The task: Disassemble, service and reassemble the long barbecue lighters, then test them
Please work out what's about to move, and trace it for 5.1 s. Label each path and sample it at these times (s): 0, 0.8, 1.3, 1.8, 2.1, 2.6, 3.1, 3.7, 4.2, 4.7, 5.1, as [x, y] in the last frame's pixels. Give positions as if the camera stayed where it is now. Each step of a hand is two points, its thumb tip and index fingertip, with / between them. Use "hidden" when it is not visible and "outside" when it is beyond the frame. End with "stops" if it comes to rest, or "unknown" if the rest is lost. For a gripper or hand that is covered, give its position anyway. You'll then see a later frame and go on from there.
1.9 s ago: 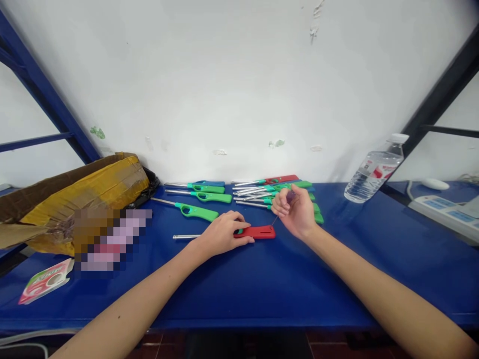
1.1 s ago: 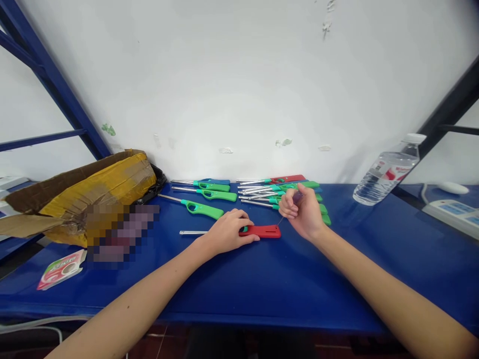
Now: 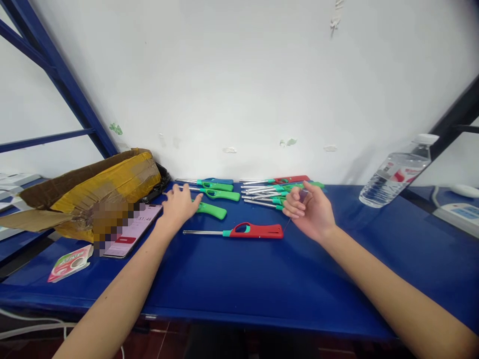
small purple-handled screwdriver: [300, 199] [296, 203] [295, 203] [297, 203] [296, 203] [295, 203] [296, 203] [298, 205] [285, 205] [288, 199] [286, 202]
left hand: [202, 194]/[189, 187] [256, 238]/[259, 228] stops
right hand: [300, 181]/[300, 199] [301, 182]/[299, 201] [299, 184]/[299, 203] [299, 185]/[299, 205] [295, 187]/[295, 209] [296, 186]/[294, 207] [298, 186]/[297, 207] [299, 186]/[301, 207] [287, 191]/[283, 203] [293, 182]/[285, 201] [292, 184]/[290, 197]

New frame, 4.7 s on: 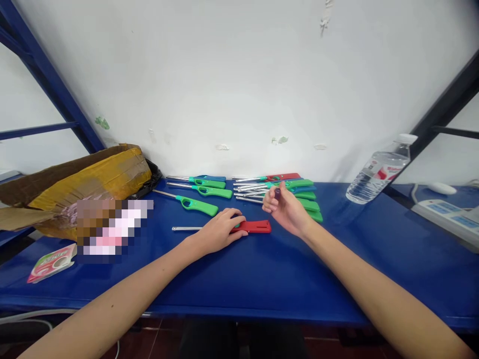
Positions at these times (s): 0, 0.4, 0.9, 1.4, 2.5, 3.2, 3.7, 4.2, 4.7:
left hand: [246, 234]/[248, 224] [247, 233]/[248, 224] [247, 235]/[247, 225] [247, 233]/[246, 224] [246, 233]/[247, 225] [246, 233]/[249, 220] [246, 232]/[249, 207] [246, 232]/[244, 224] [247, 232]/[244, 224]
right hand: [282, 178]/[274, 197] [280, 181]/[279, 193] [280, 178]/[277, 199] [284, 176]/[280, 190] [290, 173]/[287, 202] [289, 173]/[284, 192] [284, 178]/[283, 186] [291, 173]/[288, 200] [283, 176]/[279, 191]

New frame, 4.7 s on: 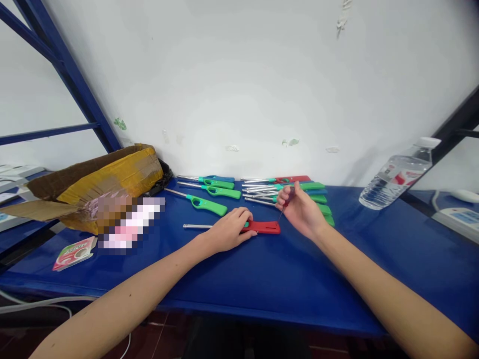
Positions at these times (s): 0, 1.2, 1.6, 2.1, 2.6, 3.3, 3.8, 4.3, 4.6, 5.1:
small purple-handled screwdriver: [287, 202] [288, 202] [292, 199] [299, 198] [291, 197] [294, 199] [292, 199] [288, 201] [296, 198] [291, 200]
right hand: [295, 178]/[291, 193] [292, 179]/[291, 196] [296, 184]/[298, 198] [301, 183]/[301, 198] [295, 178]/[295, 198] [301, 176]/[297, 201] [296, 178]/[298, 202] [296, 180]/[291, 192] [301, 177]/[300, 202] [290, 183]/[293, 203]

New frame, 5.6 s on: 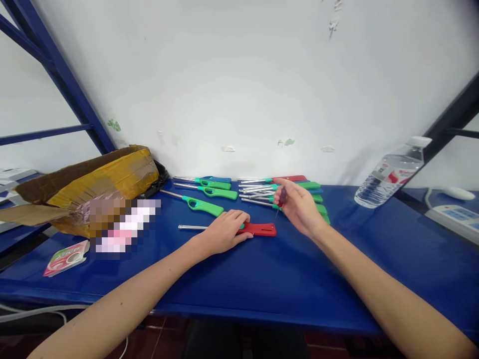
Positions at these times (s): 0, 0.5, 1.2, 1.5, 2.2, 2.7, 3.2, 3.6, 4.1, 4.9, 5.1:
small purple-handled screwdriver: [281, 199] [284, 201] [291, 203] [288, 196] [288, 199] [285, 203] [285, 201] stops
right hand: [285, 183]/[276, 183] [290, 182]/[288, 192] [294, 187]/[296, 201] [288, 183]/[287, 201] [296, 176]/[290, 200] [291, 178]/[289, 198] [288, 181]/[287, 193] [291, 183]/[288, 196] [293, 184]/[293, 198] [289, 177]/[285, 194] [290, 179]/[284, 196]

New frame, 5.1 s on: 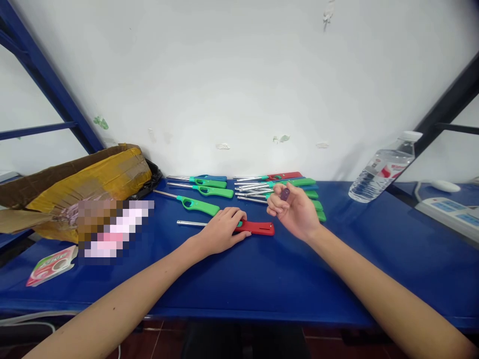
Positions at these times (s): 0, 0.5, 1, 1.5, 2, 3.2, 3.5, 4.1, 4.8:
small purple-handled screwdriver: [284, 196] [287, 196] [284, 196] [282, 200] [286, 199] [274, 210] [271, 213] [268, 216] [268, 219]
right hand: [286, 176]/[281, 193] [290, 174]/[292, 199] [285, 176]/[286, 200] [285, 178]/[283, 191] [296, 171]/[296, 195] [265, 212]/[266, 213] [265, 214]/[261, 216] [272, 215]/[268, 217] [270, 217]/[268, 218]

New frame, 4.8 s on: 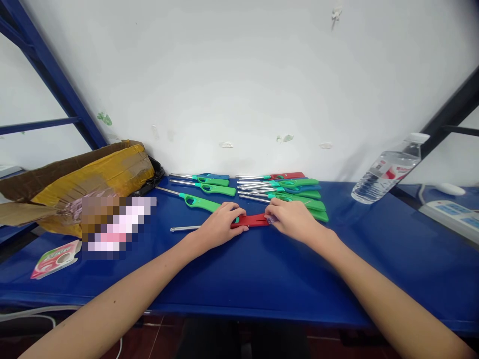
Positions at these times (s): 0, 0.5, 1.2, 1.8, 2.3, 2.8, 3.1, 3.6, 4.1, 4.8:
small purple-handled screwdriver: [269, 218] [273, 210] [267, 220] [291, 202] [290, 198] [274, 201] [268, 209] [265, 212] [259, 210] [259, 210]
left hand: [247, 229]/[247, 218] [246, 228]/[248, 219] [249, 220]/[251, 220] [231, 203]/[232, 207] [202, 191]/[201, 192] [197, 190]/[196, 193] [189, 189]/[189, 189] [219, 200]/[219, 203] [229, 213]/[232, 215] [241, 229]/[241, 213]
right hand: [272, 216]/[270, 217] [276, 210]/[270, 210] [260, 219]/[256, 221] [276, 194]/[276, 202] [281, 186]/[281, 200] [269, 201]/[266, 205] [269, 211]/[261, 210] [272, 213]/[264, 213] [261, 215]/[259, 216] [263, 226]/[261, 219]

